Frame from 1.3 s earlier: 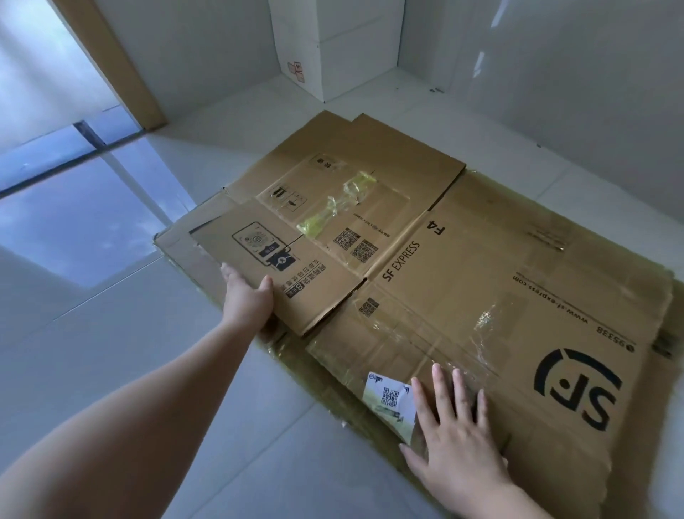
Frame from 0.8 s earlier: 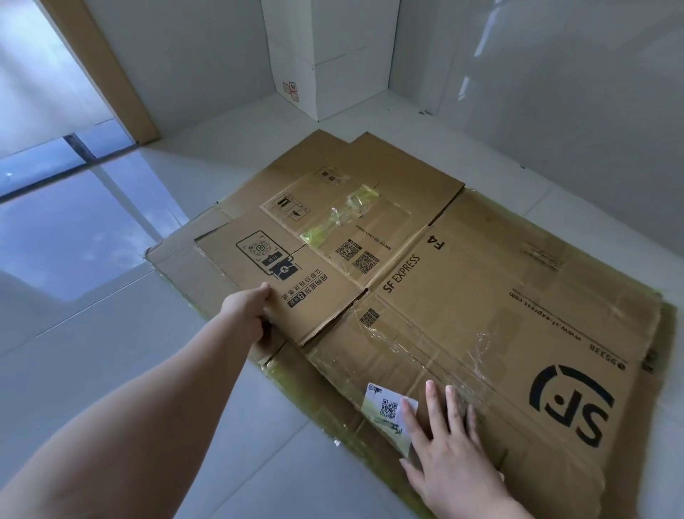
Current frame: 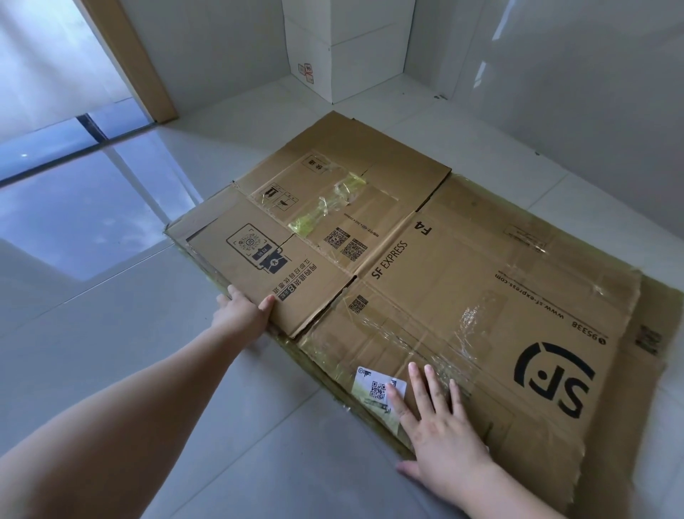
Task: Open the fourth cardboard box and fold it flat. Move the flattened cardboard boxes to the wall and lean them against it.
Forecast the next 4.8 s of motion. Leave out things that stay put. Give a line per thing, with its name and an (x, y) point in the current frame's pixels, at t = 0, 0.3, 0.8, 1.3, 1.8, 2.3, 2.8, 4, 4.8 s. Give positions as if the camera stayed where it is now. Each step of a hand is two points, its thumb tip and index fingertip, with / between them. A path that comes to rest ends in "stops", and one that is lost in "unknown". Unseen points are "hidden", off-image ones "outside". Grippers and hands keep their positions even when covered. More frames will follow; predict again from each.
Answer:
stack of flattened brown cardboard boxes: (411, 278) (410, 276) (411, 270) (420, 252) (471, 201) outside hidden hidden hidden
left hand: (271, 293)/(228, 288) (267, 288)/(243, 290) (271, 284)/(254, 288) (289, 308)/(291, 255) (363, 195)/(358, 186) unknown
right hand: (397, 506)/(396, 386) (387, 450)/(388, 374) (411, 429)/(393, 354) (457, 410)/(431, 349) (534, 276)/(507, 230) unknown

